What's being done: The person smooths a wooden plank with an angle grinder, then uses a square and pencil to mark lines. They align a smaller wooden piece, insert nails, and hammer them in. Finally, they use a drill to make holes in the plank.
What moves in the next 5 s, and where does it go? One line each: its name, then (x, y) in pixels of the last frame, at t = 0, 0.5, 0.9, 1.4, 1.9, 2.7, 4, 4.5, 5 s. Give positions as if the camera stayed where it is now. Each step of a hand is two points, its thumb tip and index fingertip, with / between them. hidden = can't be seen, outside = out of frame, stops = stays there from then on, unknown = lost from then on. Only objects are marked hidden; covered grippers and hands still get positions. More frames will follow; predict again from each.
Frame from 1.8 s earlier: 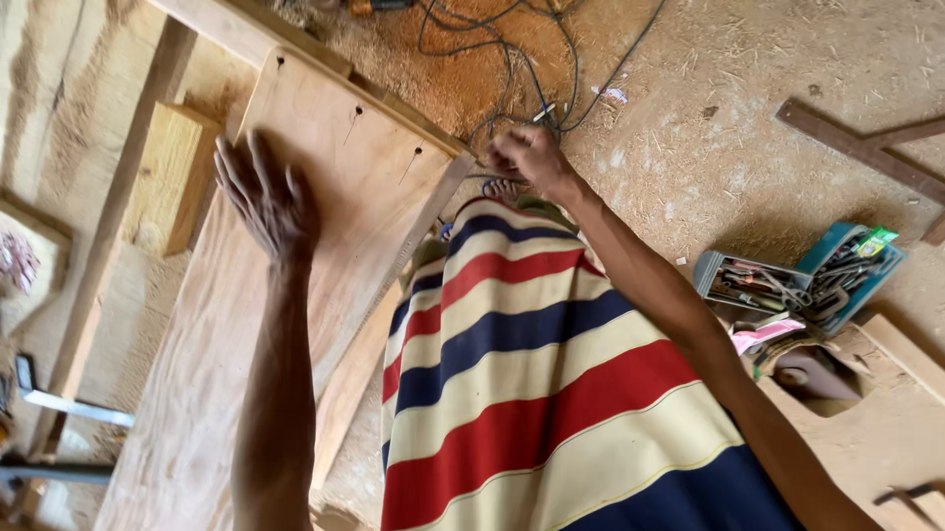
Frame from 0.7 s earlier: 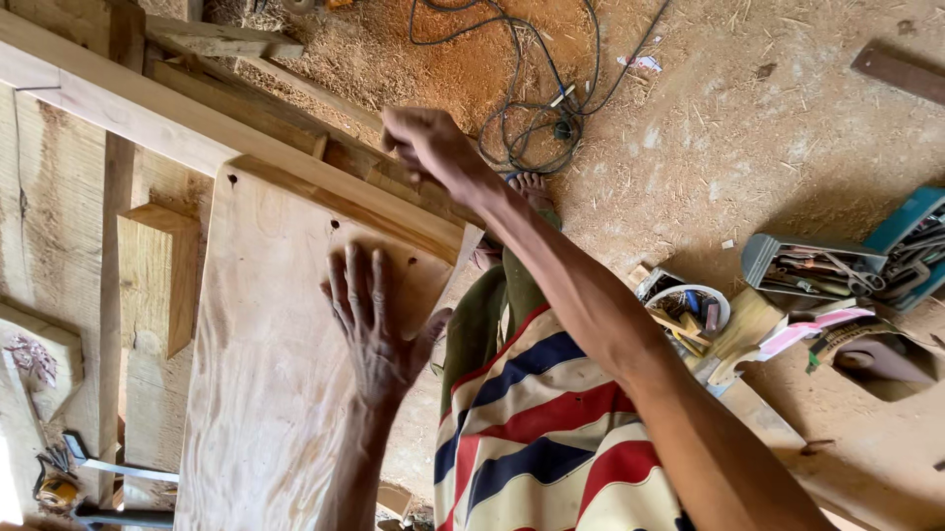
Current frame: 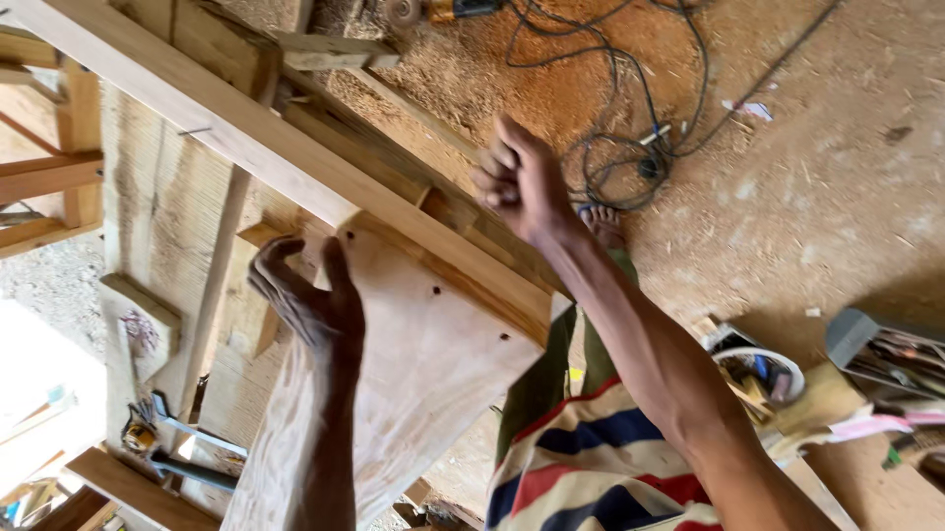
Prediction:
wide wooden plank: (369, 420) (385, 433) (388, 425) (387, 443) (338, 394) (325, 393) (325, 432) (349, 430) (349, 430)
left hand: (378, 251)/(363, 244) (341, 239)/(357, 250) (339, 238)/(358, 246) (341, 232)/(357, 235) (390, 225)/(371, 218) (533, 318)/(542, 289) (536, 362)/(539, 324) (361, 233)/(379, 213) (402, 292)/(372, 265)
right hand: (508, 118)/(514, 164) (336, 87)/(361, 124) (337, 74)/(362, 115) (558, 178)/(545, 186) (512, 320)/(535, 281) (517, 298)/(551, 269) (526, 375)/(528, 369) (645, 332)/(642, 321) (683, 279)/(682, 259)

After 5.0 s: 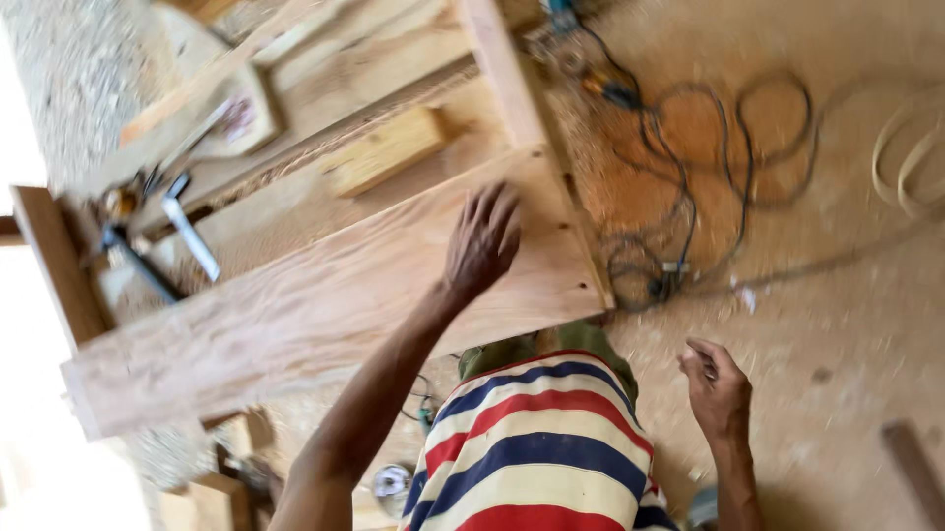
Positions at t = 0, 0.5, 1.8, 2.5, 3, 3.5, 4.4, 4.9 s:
black-handled claw hammer: (142, 265) (142, 265) (142, 265) (142, 265) hidden hidden (760, 462) (729, 441)
large steel nail: hidden hidden hidden hidden hidden hidden (502, 230) (528, 214)
left hand: (508, 232)/(511, 198) (329, 314)/(298, 304) (170, 248)/(174, 248) (176, 181)/(179, 180) unknown
right hand: (687, 351)/(690, 340) (526, 261)/(530, 235) (425, 294)/(424, 256) (443, 293)/(451, 259) (416, 302)/(426, 264) (402, 293)/(421, 251) (752, 448)/(770, 430) (717, 455)/(723, 435)

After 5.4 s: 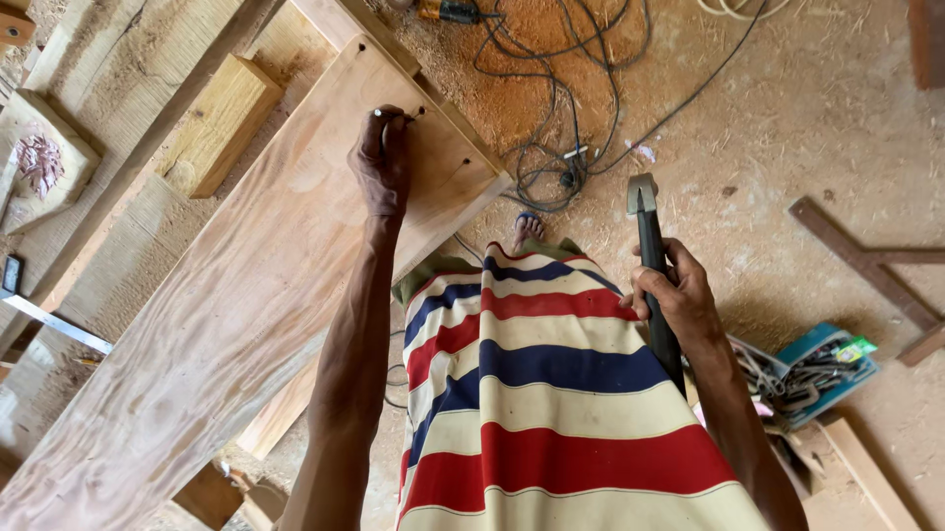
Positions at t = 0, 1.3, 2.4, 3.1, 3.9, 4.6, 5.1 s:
black-handled claw hammer: (657, 283) (620, 203) (528, 136) (524, 140) (560, 211) (500, 231) (543, 240)
large steel nail: (381, 127) (389, 113) (398, 112) (400, 114) (403, 116) (379, 148) (393, 148)
left hand: (395, 119)/(398, 117) (405, 116)/(403, 111) (409, 121)/(407, 113) (414, 138)/(412, 114) (411, 124)/(414, 115) (399, 141)/(408, 141) (406, 140)/(410, 134)
right hand: (638, 270)/(635, 253) (557, 209)/(574, 192) (471, 162)/(495, 141) (467, 158)/(495, 133) (548, 230)/(573, 217) (494, 209)/(500, 195) (516, 207)/(519, 196)

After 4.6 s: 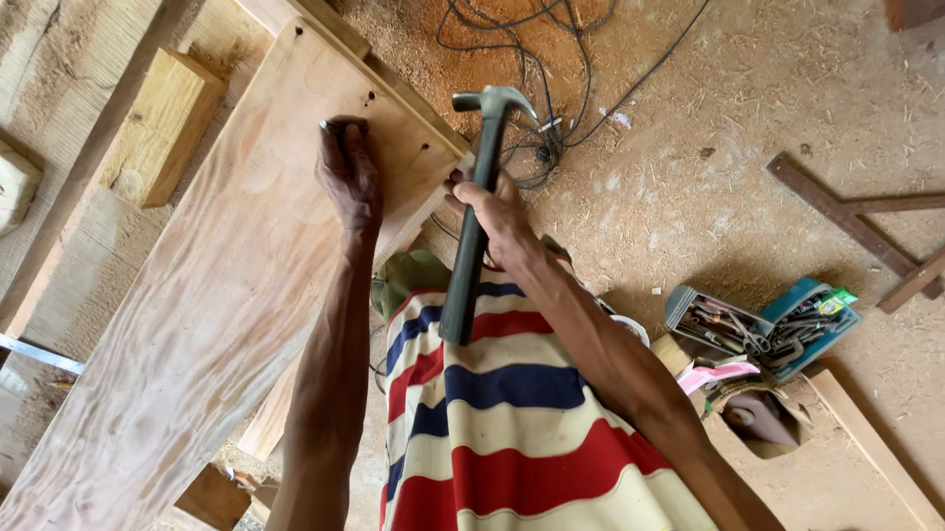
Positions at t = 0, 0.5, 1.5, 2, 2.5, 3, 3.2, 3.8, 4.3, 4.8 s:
black-handled claw hammer: (477, 211) (500, 214) (610, 272) (626, 287) (626, 284) (585, 246) (540, 209) (478, 188) (481, 178) (550, 294)
large steel nail: (329, 137) (343, 136) (389, 157) (390, 157) (389, 154) (390, 151) (394, 150) hidden hidden (328, 117)
left hand: (349, 128)/(359, 127) (356, 126)/(360, 119) (402, 165)/(401, 151) (403, 163)/(403, 152) (405, 157)/(403, 150) (406, 158)/(403, 149) (408, 157)/(407, 148) (416, 164)/(407, 141) (417, 163)/(410, 145) (344, 113)/(354, 112)
right hand: (459, 191)/(465, 176) (481, 187)/(484, 175) (575, 272)/(583, 260) (595, 287)/(604, 273) (594, 287)/(603, 272) (562, 256)/(573, 242) (527, 227)/(543, 211) (472, 215)/(498, 190) (482, 203)/(502, 179) (550, 224)/(534, 242)

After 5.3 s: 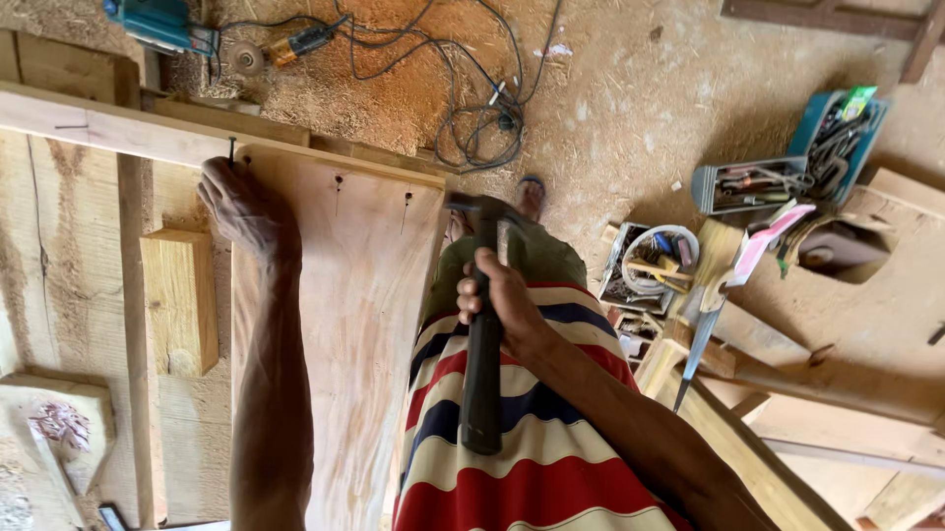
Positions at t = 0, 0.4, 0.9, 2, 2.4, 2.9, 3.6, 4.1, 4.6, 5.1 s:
black-handled claw hammer: (484, 317) (485, 323) (593, 261) (532, 155) (509, 180) (511, 174) (490, 159) (411, 133) (267, 149) (282, 167)
large steel nail: (232, 152) (231, 157) hidden (220, 198) (229, 202) (237, 199) (259, 212) (254, 194) (247, 186) (240, 177)
left hand: (237, 158)/(229, 163) (237, 167)/(236, 177) (421, 186)/(420, 192) (234, 187)/(225, 177) (240, 190)/(225, 180) (249, 191)/(230, 177) (265, 197)/(241, 187) (261, 189)/(243, 177) (252, 180)/(234, 170) (259, 182)/(232, 163)
right hand: (488, 250)/(476, 269) (483, 256)/(471, 273) (578, 201)/(565, 223) (487, 127)/(486, 139) (474, 167)/(480, 176) (473, 170)/(485, 176) (461, 163)/(478, 172) (402, 158)/(409, 134) (299, 168)/(315, 132) (291, 189)/(295, 143)

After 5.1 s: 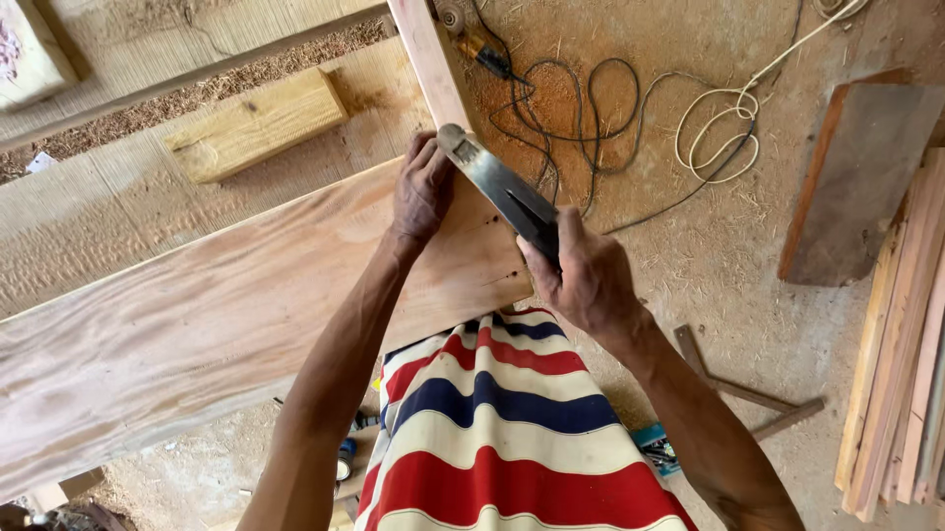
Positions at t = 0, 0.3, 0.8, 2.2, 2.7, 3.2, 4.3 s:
black-handled claw hammer: (534, 224) (542, 264) (525, 327) (121, 58) (148, 114) (148, 114) hidden
left hand: (453, 161)/(461, 139) (458, 156)/(464, 140) (461, 146)/(458, 145) (149, 116)/(136, 106) (76, 52)/(74, 47) unknown
right hand: (518, 235)/(545, 213) (533, 281)/(553, 277) (495, 331)/(500, 301) (380, 218)/(389, 163) (417, 254)/(424, 211) (397, 253)/(404, 209) (679, 410)/(674, 407)

